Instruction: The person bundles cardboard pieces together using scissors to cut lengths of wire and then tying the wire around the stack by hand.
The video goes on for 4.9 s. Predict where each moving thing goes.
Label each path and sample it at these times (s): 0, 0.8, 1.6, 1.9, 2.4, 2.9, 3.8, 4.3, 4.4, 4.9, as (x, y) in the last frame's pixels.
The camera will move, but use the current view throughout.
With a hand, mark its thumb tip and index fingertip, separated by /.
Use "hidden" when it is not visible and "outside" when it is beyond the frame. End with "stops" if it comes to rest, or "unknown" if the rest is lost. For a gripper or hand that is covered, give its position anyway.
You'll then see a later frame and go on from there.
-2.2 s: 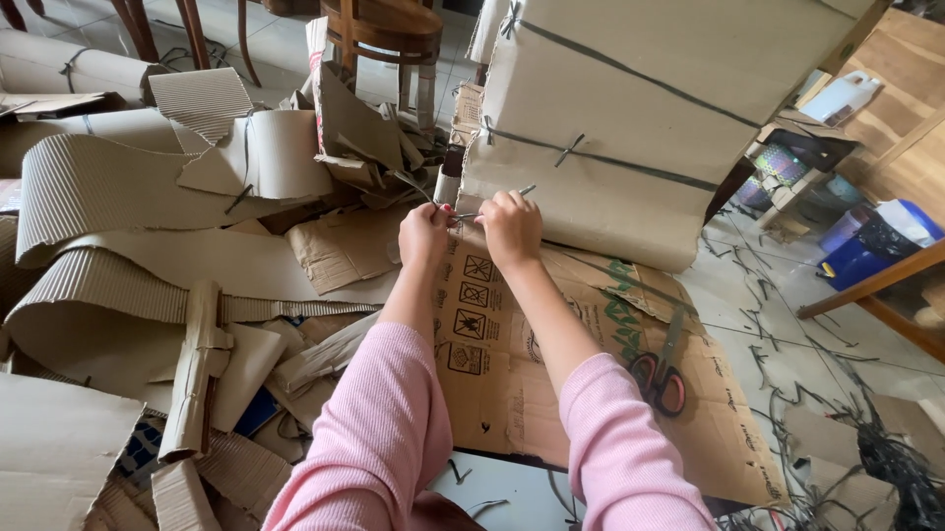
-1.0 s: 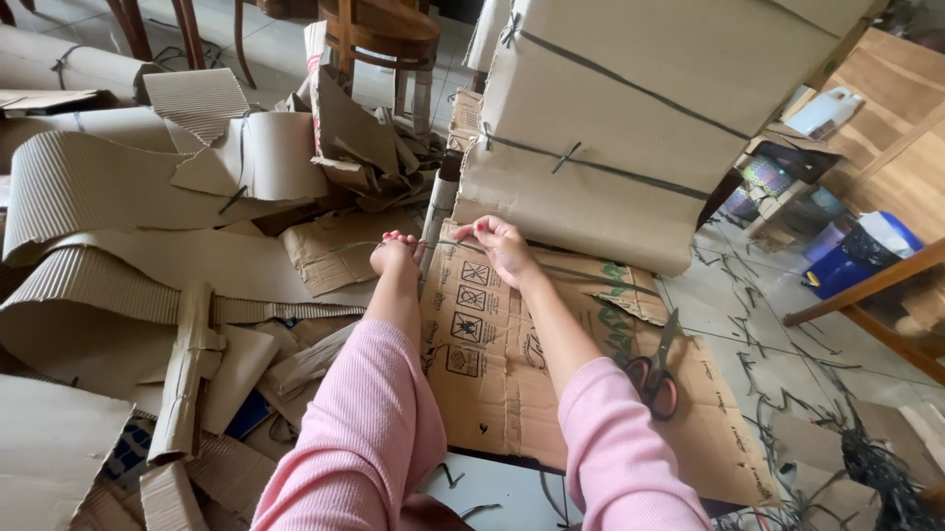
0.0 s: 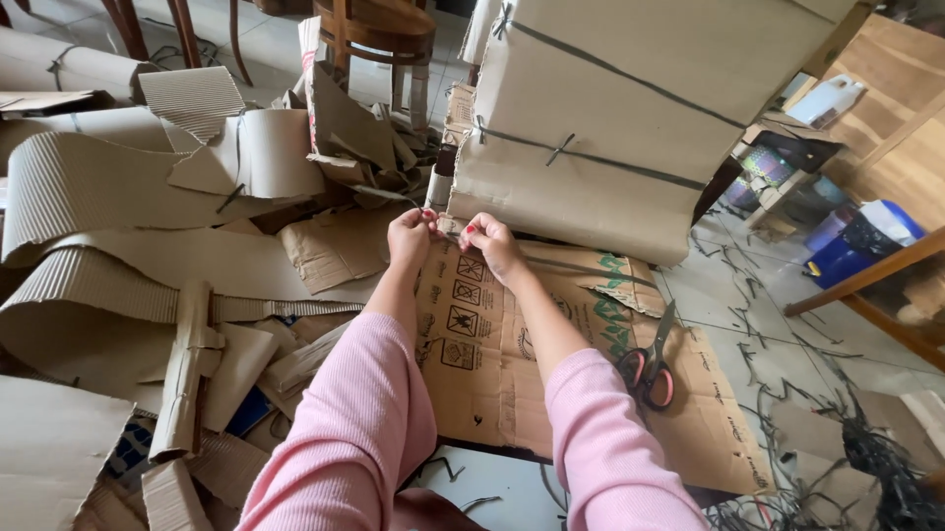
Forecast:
dark flat tying wire: (450, 224) (457, 226) (451, 221) (453, 221) (453, 227) (451, 228) (448, 236) (450, 237) (455, 236) (480, 245)
left hand: (431, 214)/(442, 216) (450, 239)/(461, 236) (451, 222)/(433, 207) (450, 229)/(426, 205) (446, 232)/(421, 206) (444, 239)/(425, 207) (428, 235)/(426, 234) (426, 237)/(422, 232) (433, 232)/(430, 222) (457, 235)/(459, 237)
right hand: (460, 226)/(462, 236) (454, 213)/(462, 217) (458, 231)/(451, 230) (458, 232)/(453, 231) (457, 227)/(453, 224) (454, 228)/(451, 227) (461, 237)/(459, 235) (473, 243)/(470, 243) (478, 237)/(475, 237) (516, 262)/(510, 257)

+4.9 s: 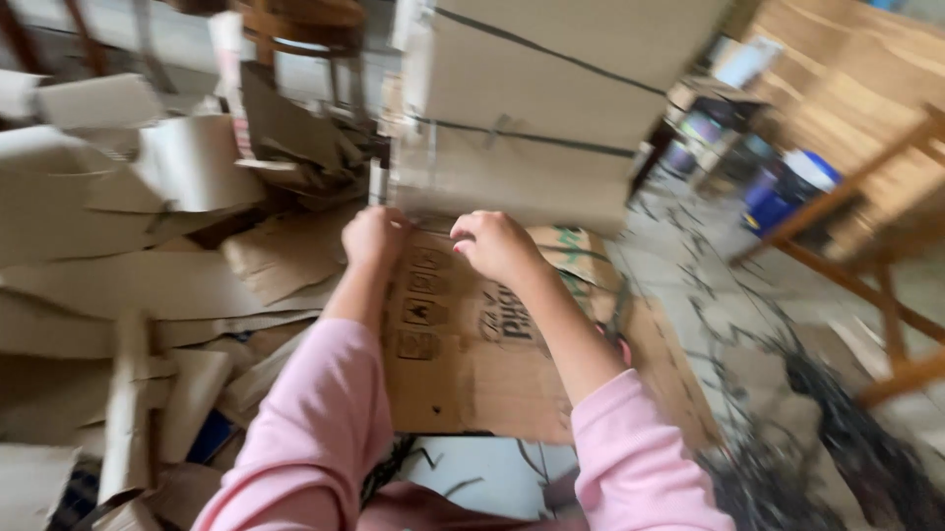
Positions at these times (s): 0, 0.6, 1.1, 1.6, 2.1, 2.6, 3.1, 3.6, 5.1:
scissors with red and black handles: (616, 327) (616, 327) (616, 327) (616, 327) (616, 327) (610, 322) (582, 288) (440, 263) (445, 246)
dark flat tying wire: (428, 230) (420, 239) (417, 231) (410, 223) (407, 227) (402, 227) (395, 227) (391, 230) (390, 219)
left hand: (405, 223)/(408, 225) (393, 236)/(392, 232) (398, 229)/(391, 227) (388, 225)/(386, 228) (390, 226)/(384, 226) (391, 220)/(386, 218) (382, 216)/(380, 215) (378, 209)/(376, 212) (377, 217)/(373, 206)
right hand: (464, 243)/(457, 239) (545, 289)/(570, 276) (556, 274)/(591, 267) (552, 279)/(583, 269) (578, 324)/(600, 336) (590, 337)/(624, 330) (583, 338)/(593, 333) (447, 285)/(469, 274) (457, 268)/(468, 266)

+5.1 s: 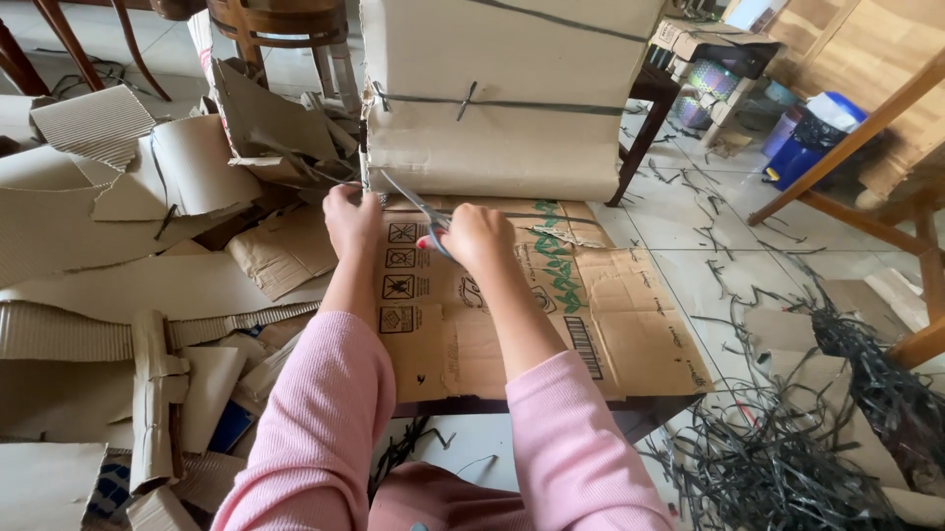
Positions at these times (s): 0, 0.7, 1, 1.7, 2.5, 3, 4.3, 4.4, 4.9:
scissors with red and black handles: (433, 223) (446, 224) (445, 225) (421, 235) (402, 230) (402, 233) (471, 242) stops
dark flat tying wire: (380, 202) (384, 201) (385, 204) (368, 207) (373, 204) (376, 206) (400, 211) (391, 209) (385, 209)
left hand: (365, 201)/(361, 191) (371, 199)/(368, 198) (382, 208)/(369, 197) (363, 195)/(357, 192) (364, 197)/(370, 193) (369, 195)/(371, 189) (383, 218)/(390, 210) (378, 218)/(385, 212) (370, 215)/(356, 197)
right hand: (442, 242)/(454, 240) (457, 242)/(475, 238) (453, 244)/(475, 239) (438, 260)/(454, 252) (428, 248)/(431, 253) (432, 245)/(436, 250) (479, 271)/(511, 252) stops

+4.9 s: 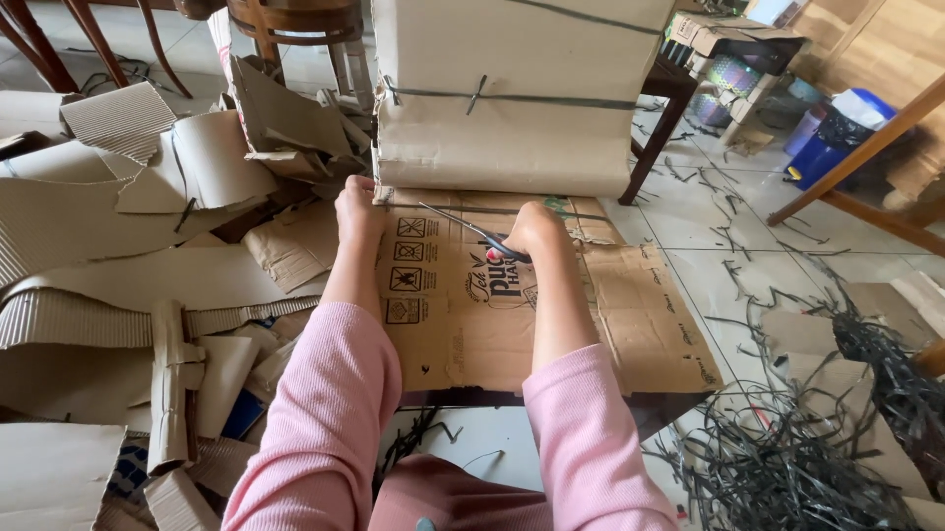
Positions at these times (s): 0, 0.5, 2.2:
scissors with red and black handles: (487, 239) (486, 239) (554, 249)
left hand: (382, 210)/(369, 192) (364, 206)/(354, 184) (396, 198)/(394, 166)
right hand: (491, 261)/(519, 243) (501, 259)/(511, 261) (573, 377)/(577, 361)

